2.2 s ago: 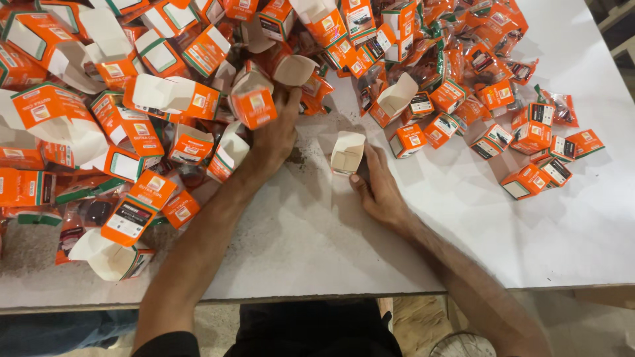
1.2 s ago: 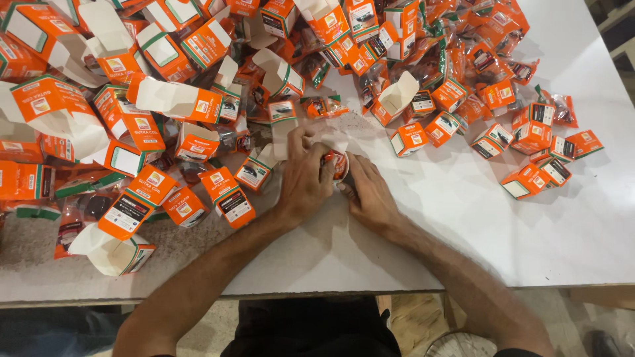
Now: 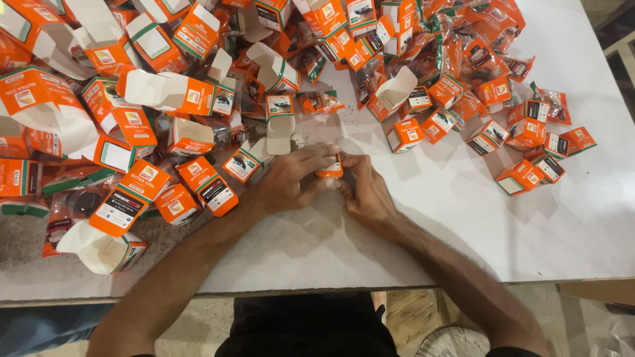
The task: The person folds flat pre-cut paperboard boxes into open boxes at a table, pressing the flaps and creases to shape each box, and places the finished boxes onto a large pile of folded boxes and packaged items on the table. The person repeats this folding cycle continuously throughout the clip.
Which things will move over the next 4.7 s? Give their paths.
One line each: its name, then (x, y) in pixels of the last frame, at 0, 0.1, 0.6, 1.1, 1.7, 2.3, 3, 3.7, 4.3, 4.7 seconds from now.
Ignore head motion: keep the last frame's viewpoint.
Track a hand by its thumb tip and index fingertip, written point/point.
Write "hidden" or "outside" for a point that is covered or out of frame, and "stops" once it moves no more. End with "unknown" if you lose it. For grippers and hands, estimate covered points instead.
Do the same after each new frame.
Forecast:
orange paperboard box: (329, 166) (330, 166) (334, 169) (437, 126) (415, 99) stops
orange paperboard box: (393, 93) (393, 93) (393, 93) (395, 92) (364, 144) (362, 167) (344, 160) (338, 165) (340, 164) (345, 165)
orange and clear plastic packet: (319, 102) (319, 102) (319, 102) (319, 102) (341, 97) (345, 162) (346, 163) hidden hidden hidden
left hand: (327, 178)/(332, 159) (327, 181)/(332, 162) (324, 189)/(330, 181) (361, 146)/(376, 123) (327, 123)/(346, 91) (331, 169)/(321, 170) (343, 157)/(331, 135) (331, 153)/(331, 153) (335, 177)/(341, 159) (343, 189)/(337, 182)
right hand: (337, 182)/(348, 161) (338, 181)/(350, 162) (334, 188)/(342, 147) (413, 138)/(437, 113) (358, 163)/(371, 135) (341, 181)/(348, 156) (338, 186)/(349, 151) (340, 182)/(344, 157) (341, 180)/(358, 160) (348, 187)/(354, 150)

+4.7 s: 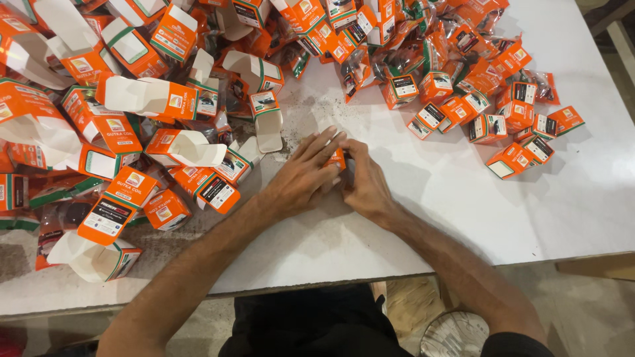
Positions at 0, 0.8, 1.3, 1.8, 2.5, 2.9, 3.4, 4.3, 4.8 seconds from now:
orange paperboard box: (335, 159) (406, 112) stops
orange paperboard box: (266, 119) (364, 138) (351, 149) (339, 165) (333, 156) (328, 160) (332, 160) (332, 162) (337, 161)
orange and clear plastic packet: (354, 72) (358, 74) (341, 96) (341, 163) (334, 156) hidden hidden hidden hidden
left hand: (334, 183)/(329, 176) (339, 93)/(358, 73) (330, 109)/(334, 76) (328, 177)/(342, 152) (333, 150)/(325, 142) (329, 153)/(327, 149) (332, 154)/(335, 143) (323, 176)/(330, 166) (321, 181)/(327, 173)
right hand: (340, 180)/(344, 143) (355, 158)/(365, 126) (341, 169)/(346, 139) (338, 179)/(334, 150) (326, 182)/(343, 141) (335, 181)/(336, 149) (334, 179)/(342, 157) (334, 180)/(353, 151) (337, 179)/(345, 133)

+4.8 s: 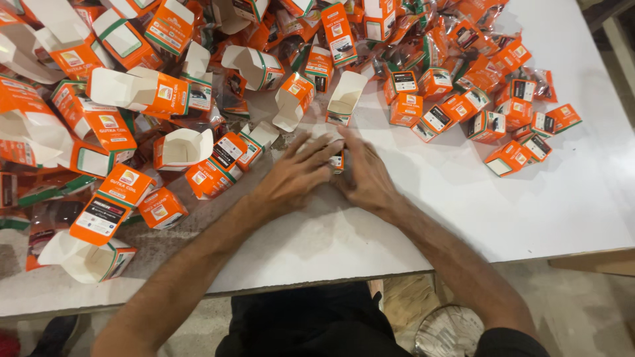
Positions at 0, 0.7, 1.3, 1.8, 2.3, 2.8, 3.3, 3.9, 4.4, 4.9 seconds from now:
orange paperboard box: (401, 84) (445, 83) (436, 79) stops
orange paperboard box: (406, 109) (434, 97) (428, 101) stops
orange paperboard box: (345, 97) (353, 95) (309, 167) (341, 56) outside hidden hidden hidden hidden hidden
orange paperboard box: hidden hidden hidden hidden hidden (264, 217) (384, 67) (253, 174) (295, 142) (301, 163)
orange and clear plastic packet: hidden hidden hidden hidden hidden hidden (203, 116) (200, 111) (234, 117) (301, 159)
orange paperboard box: (294, 100) (294, 100) (294, 100) (311, 27) hidden hidden hidden hidden hidden hidden
orange paperboard box: (184, 149) (184, 149) (191, 130) hidden hidden hidden hidden hidden hidden hidden
left hand: (319, 179)/(326, 170) (343, 131)/(361, 106) (232, 175)/(161, 136) (319, 43)/outside outside (249, 158)/(243, 117) (367, 51)/(383, 15) (221, 128)/(208, 99) (238, 140)/(231, 113) (296, 177)/(299, 155)
right hand: (335, 176)/(344, 130) (372, 146)/(409, 91) (315, 188)/(318, 151) (321, 82)/(350, 46) outside (279, 224)/(258, 192) (378, 85)/(393, 48) (271, 187)/(257, 144) (299, 167)/(304, 128) (308, 178)/(305, 147)

